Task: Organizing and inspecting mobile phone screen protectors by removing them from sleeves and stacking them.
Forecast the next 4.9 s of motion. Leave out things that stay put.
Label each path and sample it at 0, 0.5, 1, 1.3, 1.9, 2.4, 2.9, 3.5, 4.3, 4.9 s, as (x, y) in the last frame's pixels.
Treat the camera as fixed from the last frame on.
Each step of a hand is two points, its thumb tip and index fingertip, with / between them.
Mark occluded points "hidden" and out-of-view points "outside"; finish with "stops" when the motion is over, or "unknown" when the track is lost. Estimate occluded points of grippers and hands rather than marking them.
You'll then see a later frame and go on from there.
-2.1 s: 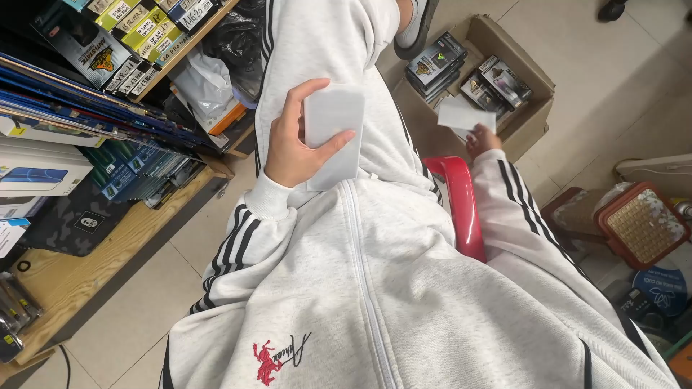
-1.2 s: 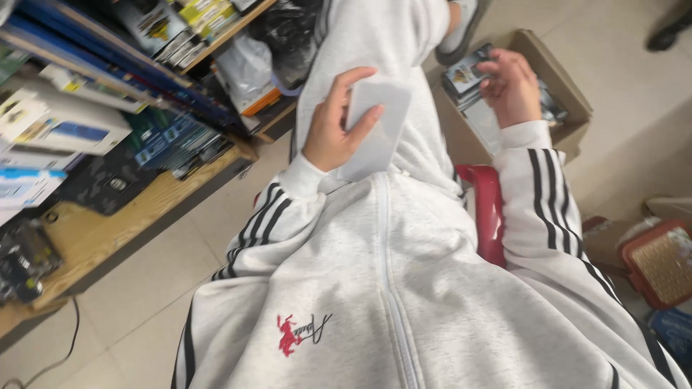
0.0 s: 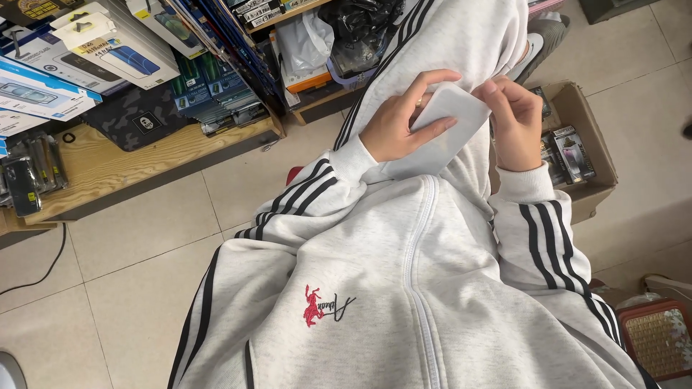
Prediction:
white translucent sleeve: (435, 134) (436, 136) (439, 138) (440, 136) (444, 117) (435, 129) (425, 132) (422, 123) (428, 128) (429, 135)
black screen protector with gold logo: hidden (466, 90) (494, 89) (500, 84) (587, 77) (512, 90) (499, 84) (487, 54) (492, 62) (500, 74)
left hand: (454, 122)/(457, 80) (458, 135)/(461, 79) (457, 134)/(455, 107) (454, 129)/(436, 127) (447, 104)/(435, 113) (441, 104)/(421, 125) (450, 111)/(446, 122) (436, 86)/(426, 111) (441, 98)/(445, 101) (452, 96)/(428, 121)
right hand: (486, 84)/(473, 104) (480, 91)/(480, 99) (504, 81)/(500, 91) (486, 90)/(497, 117) (630, 70)/(624, 52) (548, 73)/(542, 51) (517, 71)/(567, 34) (446, 122)/(441, 84) (473, 110)/(448, 92) (477, 107)/(448, 87)

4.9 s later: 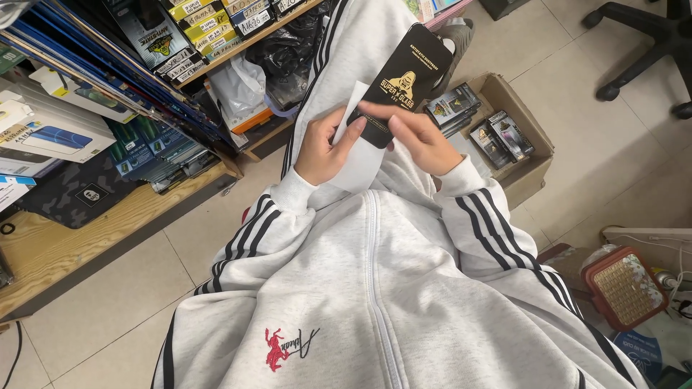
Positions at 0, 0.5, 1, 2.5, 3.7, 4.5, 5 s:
left hand: (364, 113)/(351, 139) (368, 115)/(355, 140) (370, 111)/(355, 138) (365, 108)/(357, 132) (362, 120)/(372, 110) (370, 110)/(356, 135) (362, 119)/(363, 127)
right hand: (391, 118)/(363, 105) (401, 109)/(375, 91) (396, 113)/(371, 95) (384, 132)/(367, 114) (415, 95)/(396, 83) (423, 91)/(404, 75) (429, 83)/(408, 78)

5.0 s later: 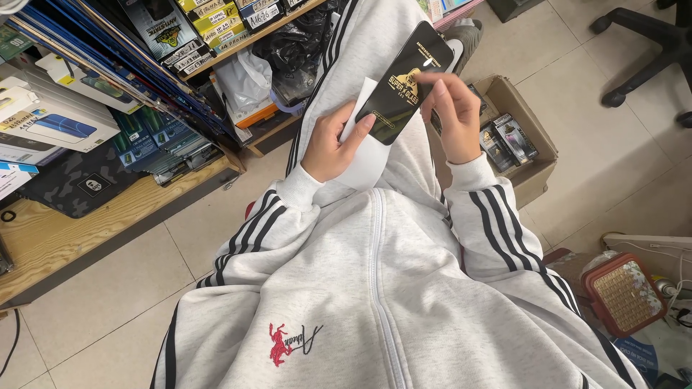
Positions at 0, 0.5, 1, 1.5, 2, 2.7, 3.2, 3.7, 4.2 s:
left hand: (373, 117)/(372, 125) (381, 105)/(364, 132) (380, 107)/(362, 133) (380, 108)/(362, 132) (378, 107)/(361, 131) (371, 117)/(377, 119) stops
right hand: (440, 83)/(418, 77) (417, 97)/(395, 117) (418, 94)/(397, 121) (422, 96)/(402, 86) (406, 109)/(387, 110) (429, 88)/(418, 65) (417, 100)/(405, 74) (420, 94)/(424, 54) (417, 98)/(419, 57)

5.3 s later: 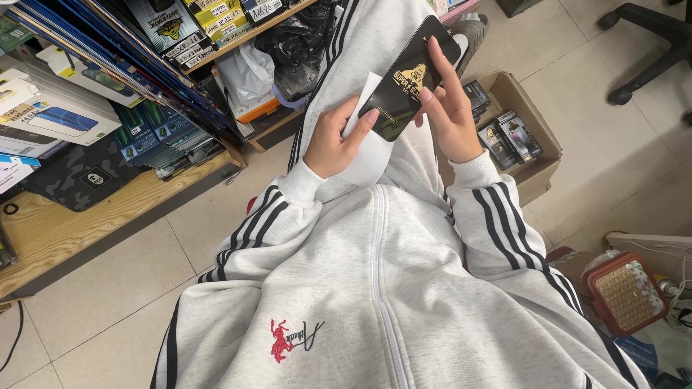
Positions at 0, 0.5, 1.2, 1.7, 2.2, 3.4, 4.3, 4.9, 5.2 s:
left hand: (375, 113)/(377, 119) (375, 111)/(377, 120) (375, 110)/(382, 109) (374, 112)/(384, 109) (383, 102)/(367, 127) (383, 100)/(371, 127) (379, 117)/(383, 120) (375, 104)/(362, 129) (376, 100)/(363, 126)
right hand: (423, 91)/(434, 44) (425, 90)/(428, 48) (414, 98)/(417, 55) (419, 95)/(424, 52) (414, 101)/(415, 56) (414, 104)/(400, 81) (427, 88)/(444, 37) (421, 93)/(432, 40) (409, 111)/(396, 82)

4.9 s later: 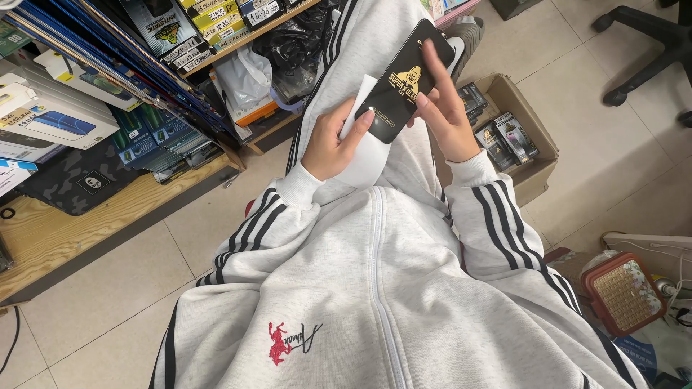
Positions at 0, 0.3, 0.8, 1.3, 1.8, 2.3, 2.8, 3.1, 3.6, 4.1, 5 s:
black screen protector with gold logo: (404, 81) (403, 77) (398, 69) (401, 63) (399, 66) (395, 67) (406, 73) (411, 74) (493, 48) (454, 54) (446, 63)
left hand: (372, 108)/(360, 132) (374, 104)/(360, 129) (365, 106)/(366, 122) (363, 105)/(369, 92) (369, 100)/(371, 114) (359, 109)/(366, 85) (364, 112)/(365, 97) (356, 109)/(364, 87) (381, 128)/(363, 136) (375, 122)/(354, 136) (373, 121)/(374, 124)
right hand: (418, 96)/(429, 45) (406, 114)/(393, 85) (394, 130)/(375, 118) (492, 269)/(583, 217) (415, 349)/(448, 341) (354, 369)/(363, 357) (447, 78)/(438, 85) (413, 93)/(416, 109) (483, 71)/(484, 52) (454, 75)/(445, 66) (451, 78)/(439, 65)

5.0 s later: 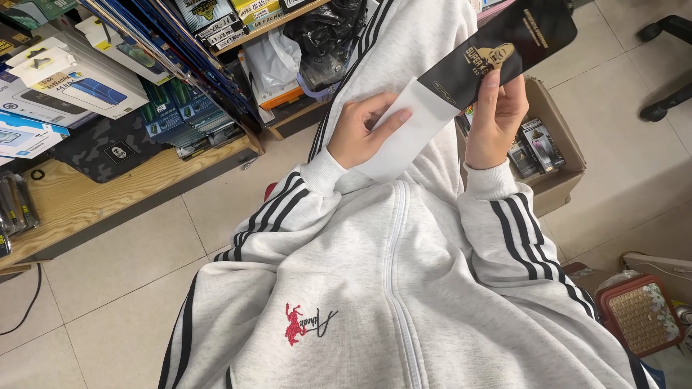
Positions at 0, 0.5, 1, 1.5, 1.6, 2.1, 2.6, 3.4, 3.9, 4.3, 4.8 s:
white translucent sleeve: (404, 133) (404, 138) (403, 138) (400, 129) (399, 128) (439, 125) (431, 104) (453, 85) (466, 103) (464, 110) (462, 112)
black screen protector with gold logo: (491, 57) (457, 93) (451, 91) hidden hidden hidden hidden hidden hidden hidden hidden
left hand: (406, 112)/(406, 116) (412, 119)/(416, 119) (412, 119)/(416, 113) (402, 107)/(405, 110) (404, 105)/(405, 110) (433, 133)/(413, 143) (418, 115)/(408, 121) (463, 86)/(442, 101) (468, 100)/(440, 106) (464, 105)/(439, 108) (461, 108)/(438, 111)
right hand: (495, 73)/(482, 59) (493, 68)/(541, 30) (485, 77)/(513, 38) (420, 104)/(433, 70) (423, 104)/(430, 84) (468, 94)/(470, 75) (433, 108)/(440, 101) (544, 128)/(543, 132) (489, 189)/(504, 214) (489, 158)/(503, 191) (494, 158)/(499, 187)

